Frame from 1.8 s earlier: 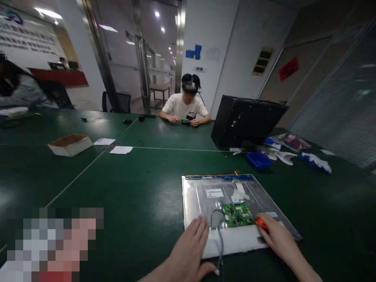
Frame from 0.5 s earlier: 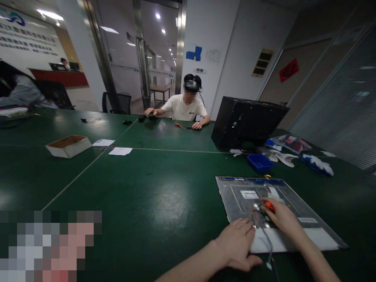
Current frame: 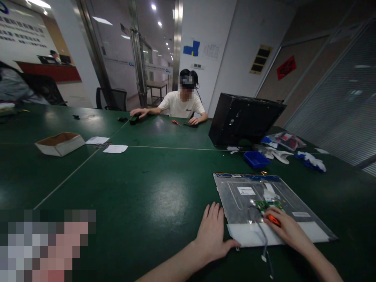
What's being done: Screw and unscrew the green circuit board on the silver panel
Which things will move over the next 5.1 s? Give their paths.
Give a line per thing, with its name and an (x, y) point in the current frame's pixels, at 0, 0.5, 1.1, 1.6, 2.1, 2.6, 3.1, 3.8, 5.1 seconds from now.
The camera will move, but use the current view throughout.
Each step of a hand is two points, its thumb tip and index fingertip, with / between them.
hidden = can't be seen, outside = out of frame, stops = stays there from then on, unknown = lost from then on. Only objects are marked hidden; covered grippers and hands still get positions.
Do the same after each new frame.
silver panel with green circuit board: (266, 204) (269, 204) (290, 203) (292, 205) (295, 207) (222, 228) (174, 236) (168, 235) (167, 236)
orange-handled screwdriver: (274, 220) (266, 208) (262, 215) (263, 219) (263, 224) outside outside (216, 263) (197, 219)
left hand: (242, 248)/(227, 210) (251, 253)/(233, 215) (243, 271)/(235, 236) outside/(209, 275) outside/(209, 271) (181, 222)/(185, 206) (151, 218)/(155, 200) (144, 223)/(154, 209) (137, 246)/(144, 251)
right hand: (266, 220)/(264, 221) (261, 207)/(260, 207) (256, 212)/(262, 221) unknown

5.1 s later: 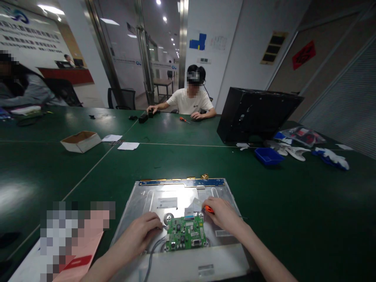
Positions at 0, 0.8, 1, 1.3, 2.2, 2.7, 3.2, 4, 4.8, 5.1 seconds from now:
orange-handled screwdriver: (209, 209) (208, 209) (201, 204) (181, 201) (174, 202) (179, 193) (190, 190) (189, 190) (179, 188) (179, 191)
left hand: (158, 228)/(164, 232) (156, 227)/(159, 232) (158, 225)/(158, 230) (167, 210)/(168, 213) (165, 207)/(168, 209) (167, 210)/(168, 212) (167, 218)/(170, 220) stops
right hand: (209, 211)/(204, 212) (210, 212)/(207, 212) (201, 208)/(200, 208) (182, 206)/(182, 205) (174, 206)/(173, 206) (174, 196)/(174, 198) (183, 178)/(186, 192) (178, 183)/(182, 193) (167, 184)/(173, 193) (167, 193)/(174, 196)

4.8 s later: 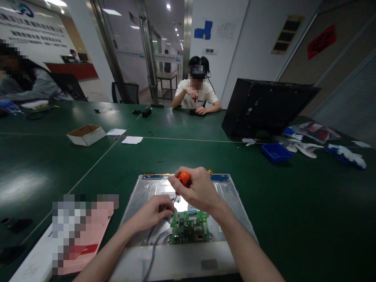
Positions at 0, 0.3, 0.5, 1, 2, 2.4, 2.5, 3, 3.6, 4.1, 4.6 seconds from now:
orange-handled screwdriver: (182, 183) (182, 185) (181, 188) (178, 188) (172, 197) (173, 198) stops
right hand: (169, 178)/(176, 188) (169, 187)/(177, 191) (171, 191)/(176, 188) (169, 195)/(174, 189) (171, 202)/(169, 198) (173, 203)/(170, 199) (169, 203)/(170, 199) stops

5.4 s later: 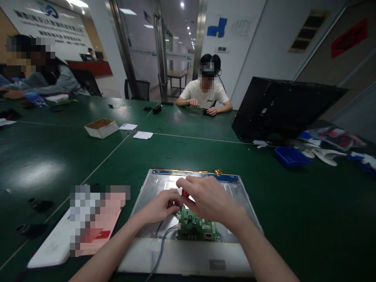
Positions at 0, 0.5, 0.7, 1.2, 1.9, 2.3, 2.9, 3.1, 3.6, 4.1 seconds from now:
orange-handled screwdriver: (185, 193) (185, 195) (186, 195) (185, 196) (184, 198) (187, 199) (186, 196) (186, 196) (186, 196) (181, 203)
right hand: (183, 196)/(183, 192) (181, 199)/(182, 195) (184, 202)/(183, 194) (182, 202)/(183, 196) (186, 202)/(182, 197) (189, 204)/(186, 198) (185, 201)/(183, 196) (180, 201)/(184, 196) (181, 201)/(185, 195) (179, 207)/(178, 200)

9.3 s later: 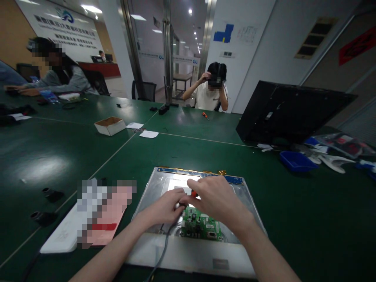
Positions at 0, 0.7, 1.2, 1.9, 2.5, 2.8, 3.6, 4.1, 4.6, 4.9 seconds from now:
right hand: (187, 196)/(194, 194) (189, 199)/(187, 196) (191, 196)/(190, 192) (185, 198)/(189, 192) (186, 194)/(189, 192) (187, 196)/(188, 192) stops

